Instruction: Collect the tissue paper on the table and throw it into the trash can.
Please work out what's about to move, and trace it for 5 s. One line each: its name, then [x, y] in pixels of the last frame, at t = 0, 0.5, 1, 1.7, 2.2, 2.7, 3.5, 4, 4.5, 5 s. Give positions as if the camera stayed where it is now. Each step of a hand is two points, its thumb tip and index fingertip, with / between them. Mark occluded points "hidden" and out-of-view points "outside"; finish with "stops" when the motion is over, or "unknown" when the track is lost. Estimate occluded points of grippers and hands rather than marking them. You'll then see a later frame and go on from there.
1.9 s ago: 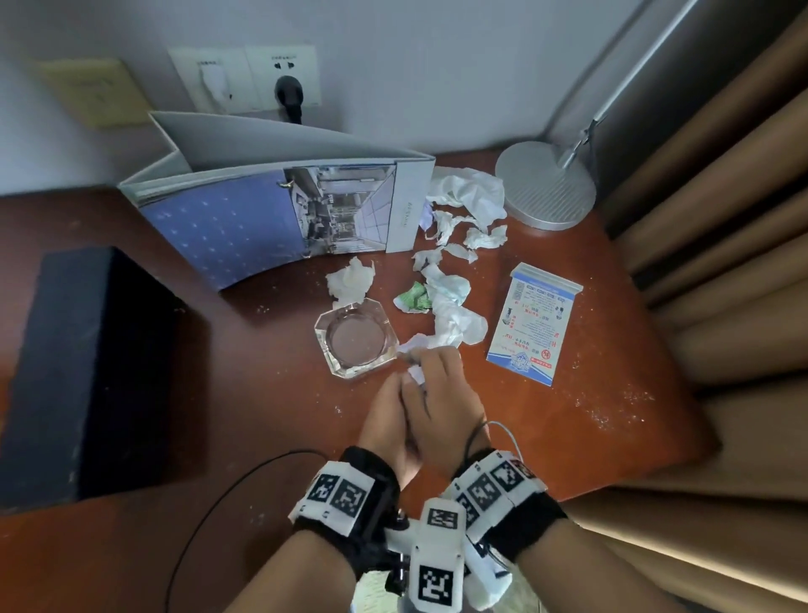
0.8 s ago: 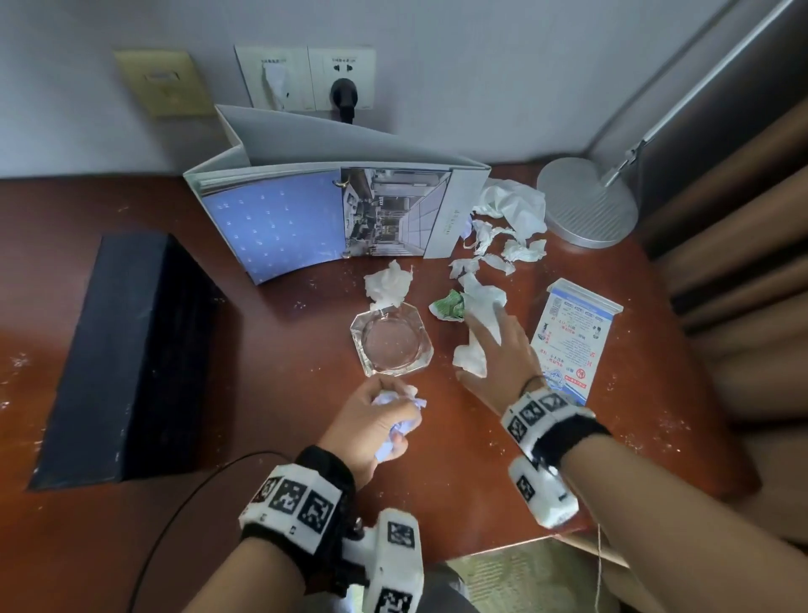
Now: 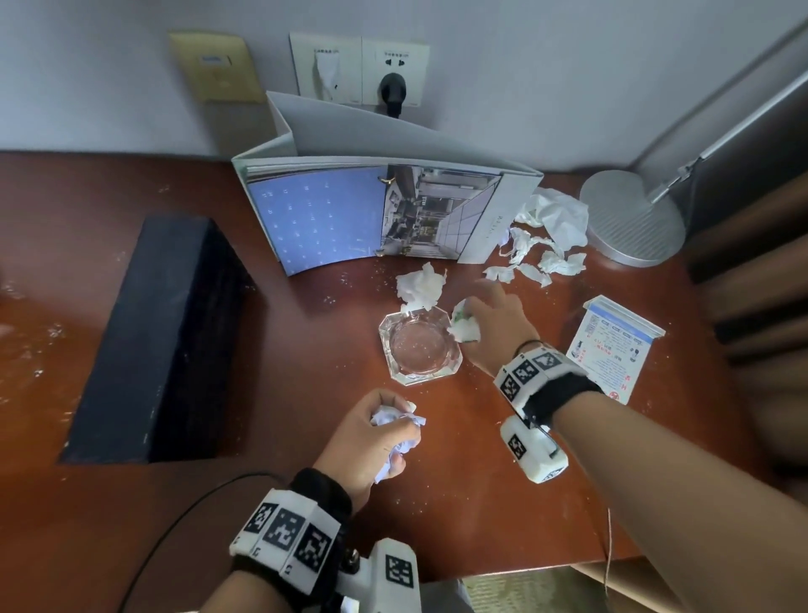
crumpled pale lavender paper: [395, 437] [374, 435] [333, 418] outside outside outside outside hidden hidden hidden
long crumpled white tissue: [463, 329] [474, 349] [482, 391] outside outside outside outside outside outside hidden
crumpled green paper: [460, 312] [462, 333] [466, 360] outside hidden hidden hidden hidden hidden hidden
left hand: [414, 433]/[411, 411] [391, 432]/[388, 410] [352, 415]/[344, 393] outside outside outside outside outside outside outside
right hand: [465, 343]/[462, 311] [469, 358]/[463, 337] [459, 376]/[455, 369] outside outside outside outside/[13, 587] outside outside outside

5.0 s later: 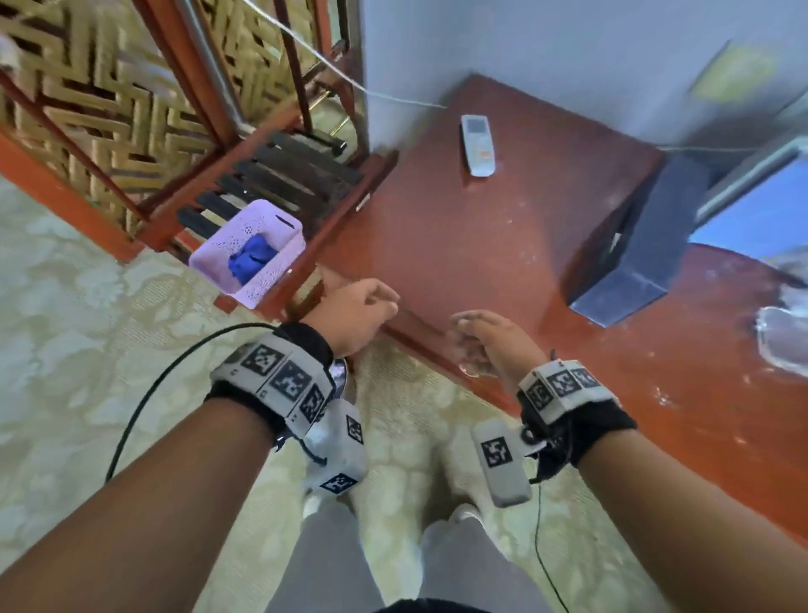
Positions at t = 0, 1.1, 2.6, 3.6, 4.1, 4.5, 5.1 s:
small crumpled white tissue: outside outside [801, 318] outside outside outside outside
left hand: [396, 301]/[401, 301] [803, 305]/[805, 309] outside outside outside outside outside
right hand: [459, 323]/[447, 321] outside/[792, 331] outside outside outside outside outside

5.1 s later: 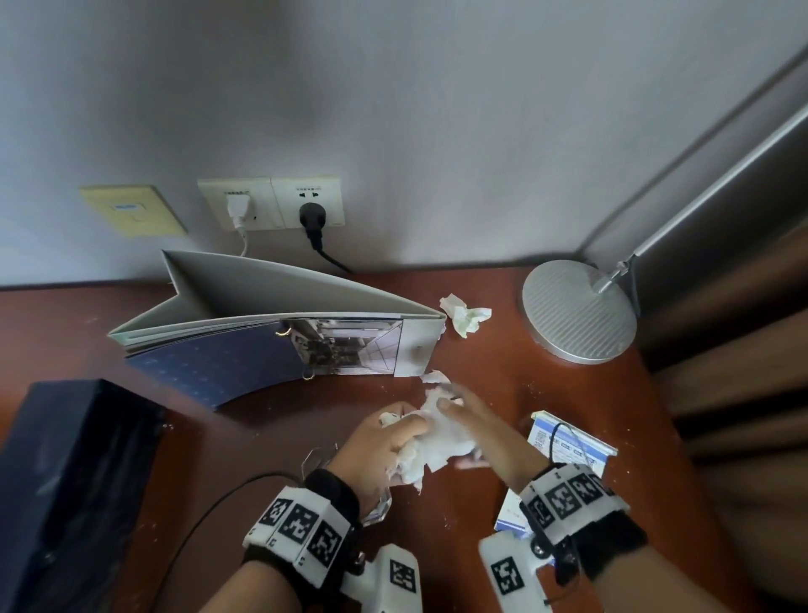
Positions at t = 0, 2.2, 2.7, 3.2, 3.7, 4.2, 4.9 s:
small crumpled white tissue: [404, 458] [388, 442] [387, 397] [382, 398] [371, 398] [244, 469] outside
large white tissue with torn scraps: [438, 431] [388, 446] [387, 401] [383, 403] [372, 404] [247, 468] outside
purple and pale green paper wad: [465, 316] [472, 311] [464, 302] [464, 302] [451, 318] [507, 340] outside
tiny white paper scrap: hidden [486, 321] [486, 321] [494, 282] hidden hidden hidden
left hand: [435, 419]/[419, 429] [527, 437]/[519, 444] [420, 412]/[419, 401] [413, 406]/[411, 364] [409, 400]/[408, 370] [277, 441]/[265, 443] outside
right hand: [431, 399]/[431, 385] [496, 320]/[479, 303] [500, 383]/[483, 314] [507, 298]/[500, 304] [463, 327]/[442, 328] [500, 338]/[498, 324] outside

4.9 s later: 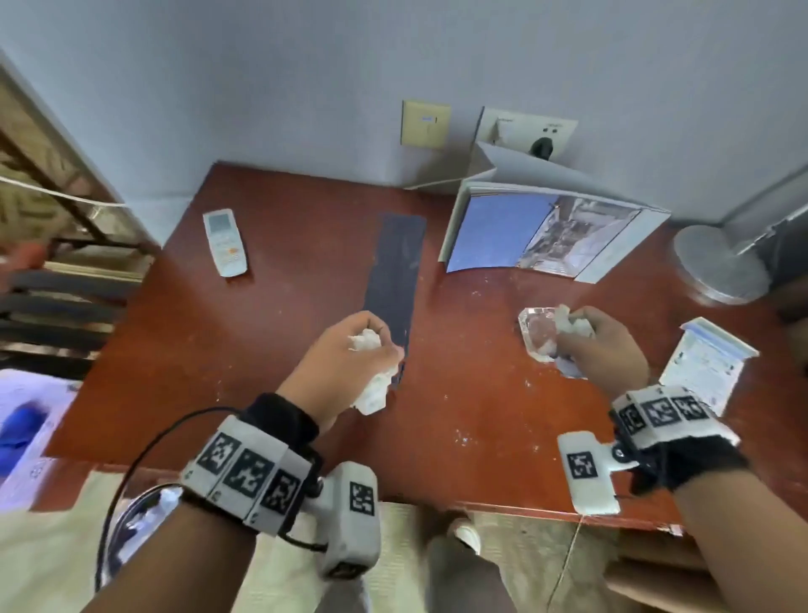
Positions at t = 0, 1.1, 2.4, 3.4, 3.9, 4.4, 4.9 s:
small crumpled white tissue: [372, 373] outside [109, 555] [107, 561] outside hidden hidden
large white tissue with torn scraps: [372, 373] outside [115, 553] [112, 557] outside hidden hidden
purple and pale green paper wad: [572, 339] outside [144, 517] [129, 538] hidden hidden hidden
left hand: [400, 347]/[391, 348] outside [108, 539]/[106, 543] [82, 568]/[91, 551] outside outside outside
right hand: [554, 340]/[559, 333] [4, 580]/outside [149, 518]/[154, 505] [152, 537]/[143, 521] outside outside outside

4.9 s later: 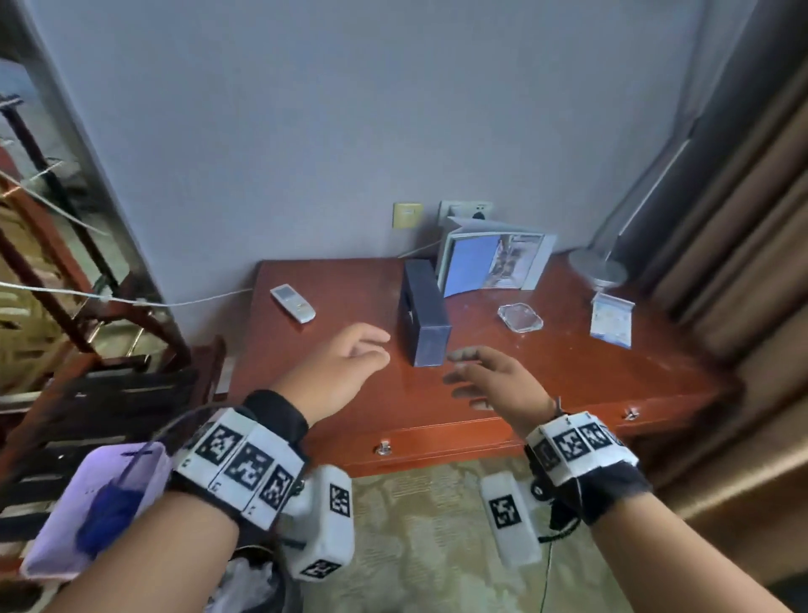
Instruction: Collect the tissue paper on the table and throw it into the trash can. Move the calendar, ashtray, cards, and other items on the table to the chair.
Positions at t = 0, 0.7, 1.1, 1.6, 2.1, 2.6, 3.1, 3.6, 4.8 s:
blue and grey desk calendar: [495, 258] [495, 258] [495, 258] [495, 258] [496, 249] [494, 240] [511, 202] [540, 190] [399, 496]
left hand: [394, 348]/[403, 335] [547, 298]/[547, 294] [520, 255]/[521, 255] [499, 227]/[497, 224] [505, 236]/[501, 242] [500, 223]/[495, 229] [496, 184]/[502, 185] [504, 187]/[518, 177] [327, 543]/[290, 501]
right hand: [464, 364]/[452, 359] [585, 314]/[577, 312] [557, 291]/[551, 291] [555, 270]/[563, 263] [543, 276]/[542, 281] [532, 273]/[536, 273] [540, 218]/[535, 212] [580, 186]/[575, 175] [423, 379]/[457, 381]

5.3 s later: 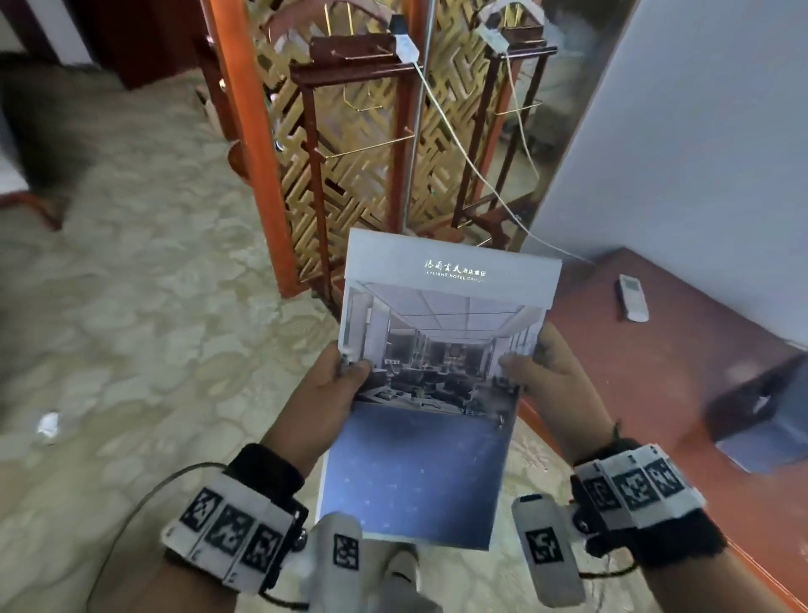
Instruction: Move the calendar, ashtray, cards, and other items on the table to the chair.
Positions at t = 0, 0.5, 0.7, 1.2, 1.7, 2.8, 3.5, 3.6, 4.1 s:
blue and grey desk calendar: [433, 388] [337, 306] [322, 271] [251, 199] [315, 166] [482, 178] [494, 222] [494, 224] [490, 216]
left hand: [369, 361]/[370, 359] [281, 296]/[284, 295] [274, 254]/[286, 256] [225, 195]/[228, 182] [305, 165]/[310, 149] [474, 174]/[483, 176] [486, 220]/[492, 222] [485, 224]/[491, 226] [481, 217]/[483, 219]
right hand: [504, 361]/[496, 328] [405, 287]/[394, 246] [384, 263]/[374, 230] [317, 218]/[302, 193] [366, 196]/[360, 189] [518, 210]/[523, 212] [526, 253]/[528, 258] [525, 254]/[528, 260] [517, 247]/[529, 250]

